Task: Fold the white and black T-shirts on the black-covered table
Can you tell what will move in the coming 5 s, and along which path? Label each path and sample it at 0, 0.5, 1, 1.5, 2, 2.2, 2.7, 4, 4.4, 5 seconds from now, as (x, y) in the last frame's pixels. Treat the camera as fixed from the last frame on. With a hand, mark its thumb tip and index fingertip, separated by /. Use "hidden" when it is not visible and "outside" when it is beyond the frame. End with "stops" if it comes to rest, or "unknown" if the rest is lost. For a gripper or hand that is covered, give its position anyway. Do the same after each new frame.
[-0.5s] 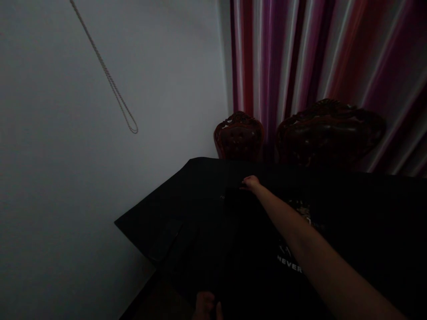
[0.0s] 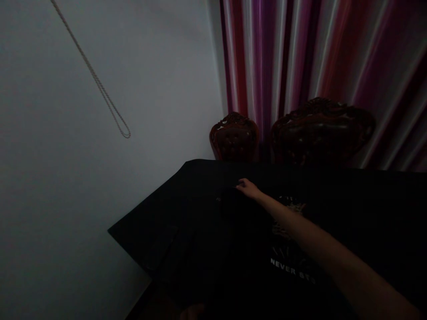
black T-shirt with NEVER STOP EXPLORING print: (264, 253) (270, 253) (264, 234) (261, 239) (269, 242) (281, 248) (277, 259) (281, 285) (302, 316) (288, 264)
right hand: (237, 186)/(238, 183) (261, 210)/(269, 197) (243, 216)/(254, 200) (243, 217)/(252, 201) (237, 225)/(246, 211) (235, 263)/(238, 237) (270, 221)/(268, 207) outside outside (326, 278)/(337, 279)

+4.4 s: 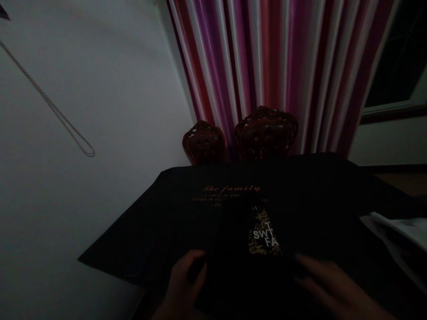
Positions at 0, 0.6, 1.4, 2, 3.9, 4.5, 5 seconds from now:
black T-shirt with NEVER STOP EXPLORING print: (247, 258) (247, 234) (250, 251) (250, 242) hidden hidden hidden
left hand: (200, 264)/(203, 250) (226, 227)/(220, 233) (213, 238)/(212, 245) (214, 219)/(212, 225) unknown
right hand: (300, 277)/(283, 262) (270, 235)/(277, 234) (278, 231)/(289, 240) (266, 209)/(272, 213) unknown

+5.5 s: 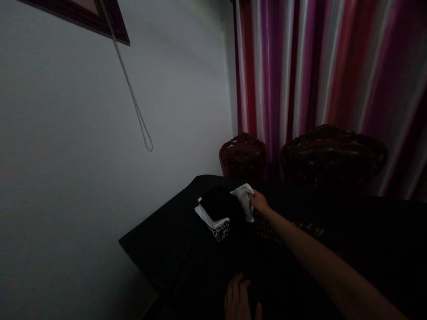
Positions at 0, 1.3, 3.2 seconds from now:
white T-shirt with small chest logo: (244, 201) outside outside
left hand: (254, 303)/(249, 282) (304, 311)/outside (361, 172)/(331, 167)
right hand: (247, 191)/(248, 192) outside outside

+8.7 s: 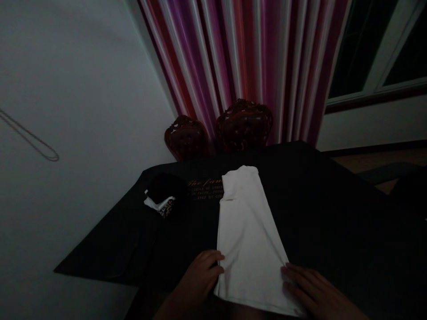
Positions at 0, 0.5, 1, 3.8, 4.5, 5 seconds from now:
white T-shirt with small chest logo: (248, 240) (250, 241) (256, 240) (377, 231) stops
black T-shirt with WE11DONE print: (167, 187) (167, 187) (167, 187) (235, 220) (251, 240) (256, 259)
left hand: (214, 274)/(225, 272) (222, 300)/(225, 290) (215, 228)/(216, 228) (220, 254)/(230, 243) (225, 245)/(229, 238) (242, 263)/(236, 248)

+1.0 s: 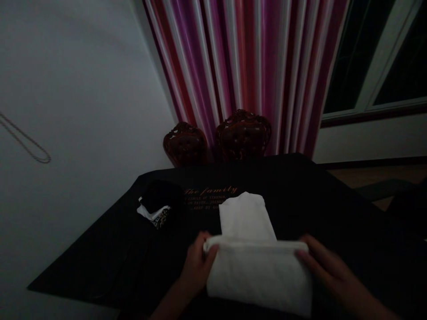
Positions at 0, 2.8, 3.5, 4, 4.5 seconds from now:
white T-shirt with small chest logo: (255, 258) (378, 252) stops
black T-shirt with WE11DONE print: (161, 195) (234, 235) (252, 262) (257, 284) outside
left hand: (212, 244)/(213, 243) (216, 273)/(227, 260) (223, 264)/(227, 255) (240, 285)/(234, 267) (169, 228)/(166, 222)

